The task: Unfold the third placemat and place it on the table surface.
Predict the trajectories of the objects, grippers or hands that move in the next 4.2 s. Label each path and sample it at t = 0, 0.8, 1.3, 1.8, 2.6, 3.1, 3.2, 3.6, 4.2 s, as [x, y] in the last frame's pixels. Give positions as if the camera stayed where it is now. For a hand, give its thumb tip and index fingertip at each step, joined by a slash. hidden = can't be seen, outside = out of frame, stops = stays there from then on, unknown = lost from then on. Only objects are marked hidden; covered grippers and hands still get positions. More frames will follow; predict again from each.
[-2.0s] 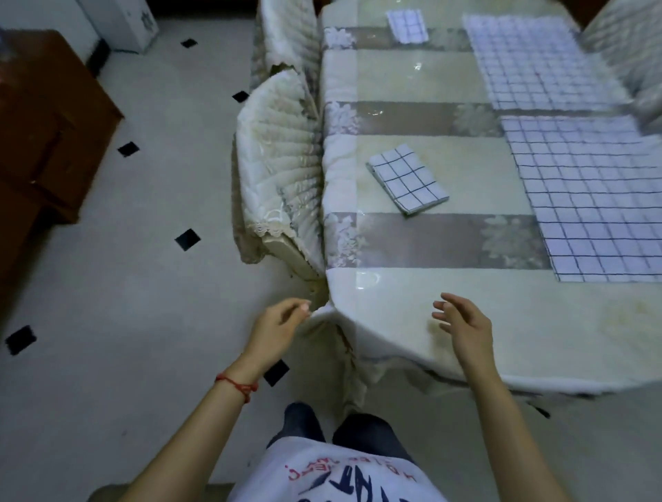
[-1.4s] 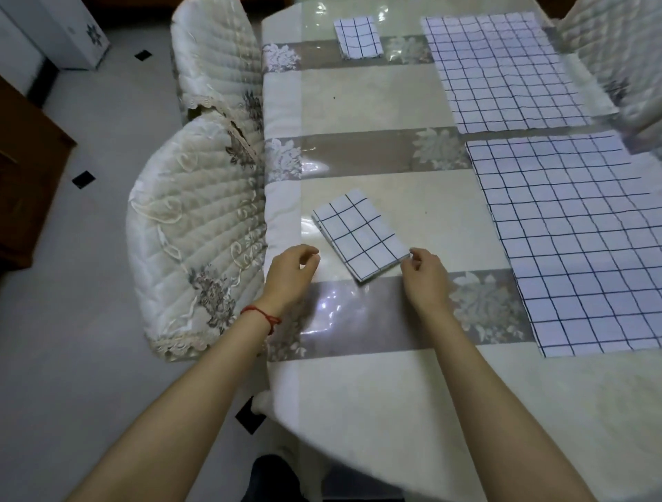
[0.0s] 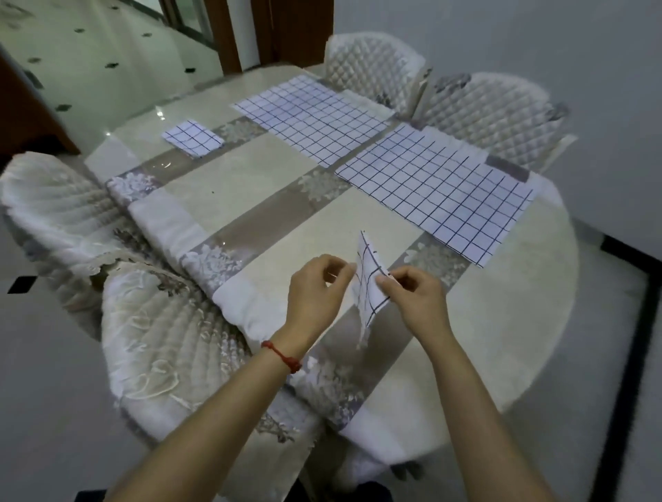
white grid-patterned placemat: [369, 286] [347, 274] [295, 273] [316, 272] [299, 287] [281, 266] [251, 265] [197, 267] [237, 286]
left hand: [351, 261]/[347, 265] [303, 235]/[306, 243] [319, 238]/[312, 249] [304, 199]/[305, 202] [291, 215]/[288, 225] [248, 175]/[242, 184] [259, 183]/[259, 194] [265, 213]/[248, 221] [281, 165]/[282, 190]
right hand: [375, 274]/[381, 282] [407, 247]/[409, 245] [317, 242]/[323, 232] [381, 279]/[375, 286] [351, 263]/[349, 282] [435, 277]/[462, 268] [385, 252]/[414, 235] [261, 193]/[261, 187] [287, 171]/[274, 177]

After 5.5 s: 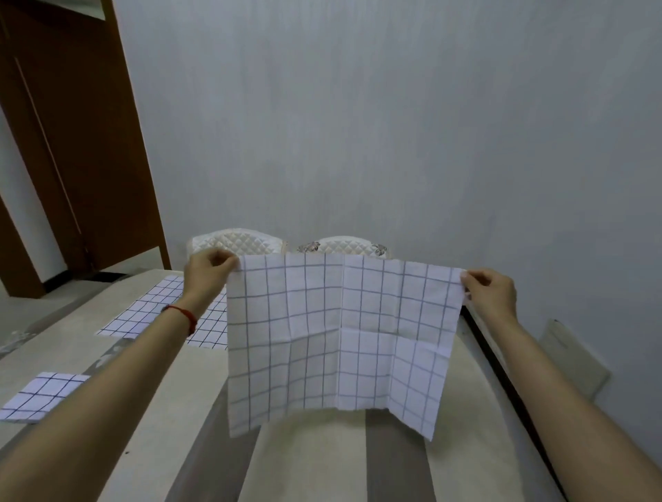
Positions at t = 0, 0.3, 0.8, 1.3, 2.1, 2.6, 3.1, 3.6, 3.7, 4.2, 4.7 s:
white grid-patterned placemat: [340, 333] [340, 342] [331, 407] [330, 446] stops
left hand: [236, 258]/[238, 257] [219, 296]/[221, 296] [201, 444]/[202, 447] [193, 501]/[198, 497] [290, 449]/[279, 425] [288, 450]/[279, 424] [325, 432]/[321, 427] [296, 413]/[282, 394] [340, 428]/[339, 406] [335, 448]/[331, 430] [334, 450]/[328, 431]
right hand: [464, 274]/[460, 274] [482, 321]/[479, 321] [470, 469]/[468, 464] outside [367, 455]/[380, 434] [329, 433]/[333, 409] [353, 424]/[365, 408] [353, 424]/[365, 408] [353, 424]/[365, 408] [355, 422]/[365, 408] [389, 389]/[401, 376]

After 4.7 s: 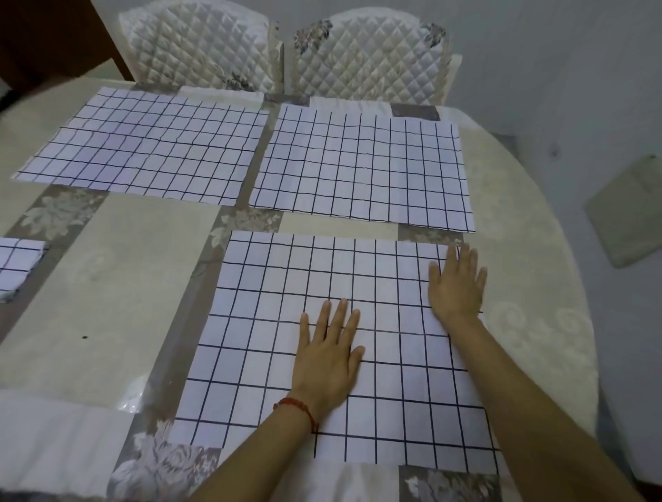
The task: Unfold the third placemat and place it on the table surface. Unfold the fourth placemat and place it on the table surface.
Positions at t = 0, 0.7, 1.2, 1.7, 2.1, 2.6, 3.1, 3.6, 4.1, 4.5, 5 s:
white grid-patterned placemat: [17, 266] [17, 266] [17, 266] [17, 266] [28, 266] [33, 263] outside [0, 319] outside outside [37, 379]
left hand: [356, 339]/[347, 312] [349, 346]/[344, 308] [154, 401]/[165, 377] outside outside outside outside outside outside outside outside
right hand: [434, 263]/[452, 244] [433, 366]/[455, 344] [276, 396]/[279, 363] [76, 359]/[97, 329] [36, 355]/[58, 325] [24, 350]/[44, 322] outside outside outside outside outside

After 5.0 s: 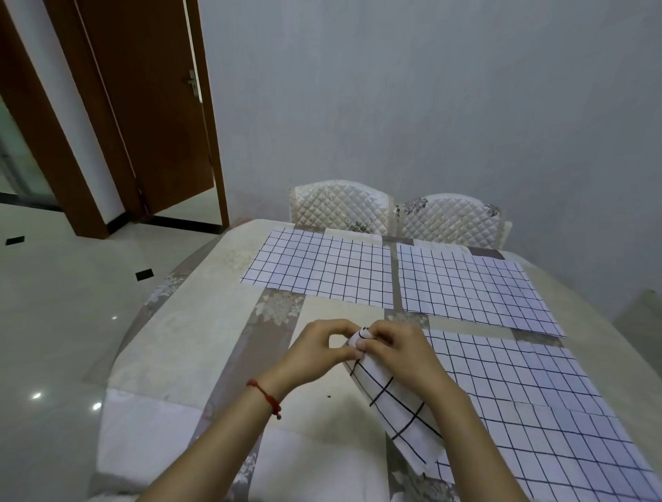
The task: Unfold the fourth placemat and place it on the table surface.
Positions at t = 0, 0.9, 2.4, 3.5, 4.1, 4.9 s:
white grid-patterned placemat: [393, 398] [371, 381] [384, 405] [329, 352] [285, 360] [295, 391]
left hand: [364, 353]/[371, 342] [368, 337]/[371, 355] [379, 324]/[381, 317] [219, 272]/[220, 272] [163, 251]/[163, 254] [227, 304]/[225, 304]
right hand: [357, 337]/[362, 349] [353, 350]/[376, 355] [378, 318]/[392, 330] [447, 298]/[448, 302] [413, 273]/[412, 279] [385, 326]/[382, 333]

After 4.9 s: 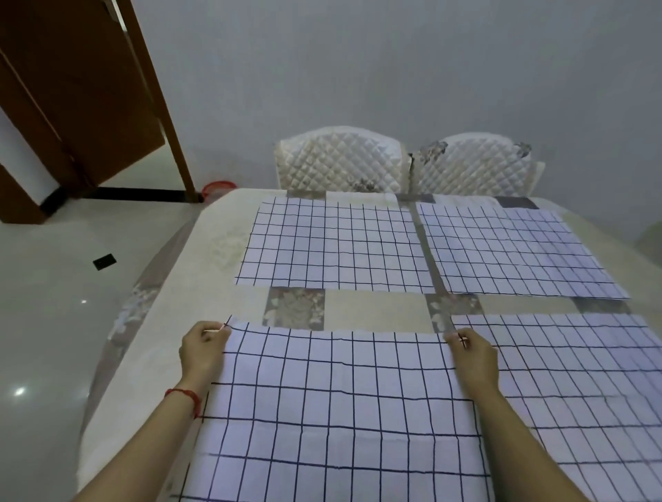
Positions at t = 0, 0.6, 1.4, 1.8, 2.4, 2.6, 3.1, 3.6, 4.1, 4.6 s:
white grid-patterned placemat: [336, 419] [330, 406] [334, 415] stops
left hand: [230, 329]/[226, 330] [223, 323]/[217, 316] [296, 338]/[298, 332] [326, 363]/[314, 343] [332, 369]/[322, 333] [352, 381]/[337, 352] [276, 412]/[249, 380] [282, 351]/[268, 323] [297, 398]/[289, 365] outside
right hand: [450, 332]/[447, 342] [432, 332]/[434, 319] [377, 324]/[379, 316] [360, 354]/[368, 328] [407, 406]/[426, 379] [408, 408]/[425, 382] [411, 412]/[428, 382] [409, 411]/[427, 381] [412, 426]/[420, 402] outside

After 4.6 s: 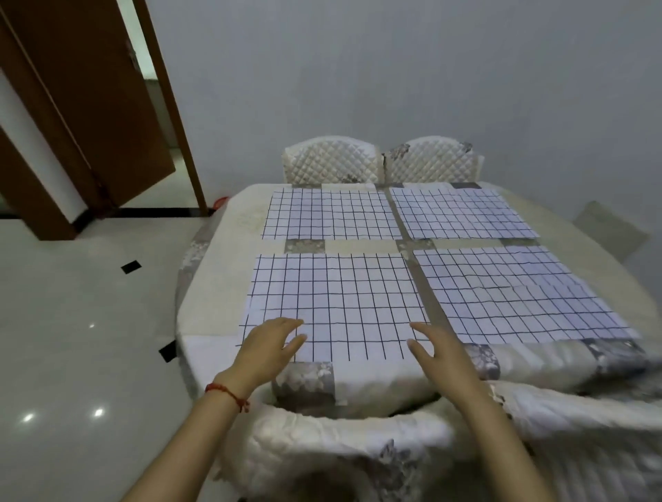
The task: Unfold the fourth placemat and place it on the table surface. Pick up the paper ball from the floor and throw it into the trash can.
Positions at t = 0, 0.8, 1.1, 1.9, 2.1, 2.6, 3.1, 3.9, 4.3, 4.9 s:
small white paper ball: hidden outside outside outside outside outside outside outside outside [87, 427]
left hand: [304, 330]/[304, 313] outside outside outside outside outside outside outside outside outside
right hand: [408, 336]/[408, 319] outside outside outside outside outside outside outside outside [77, 432]/[85, 429]

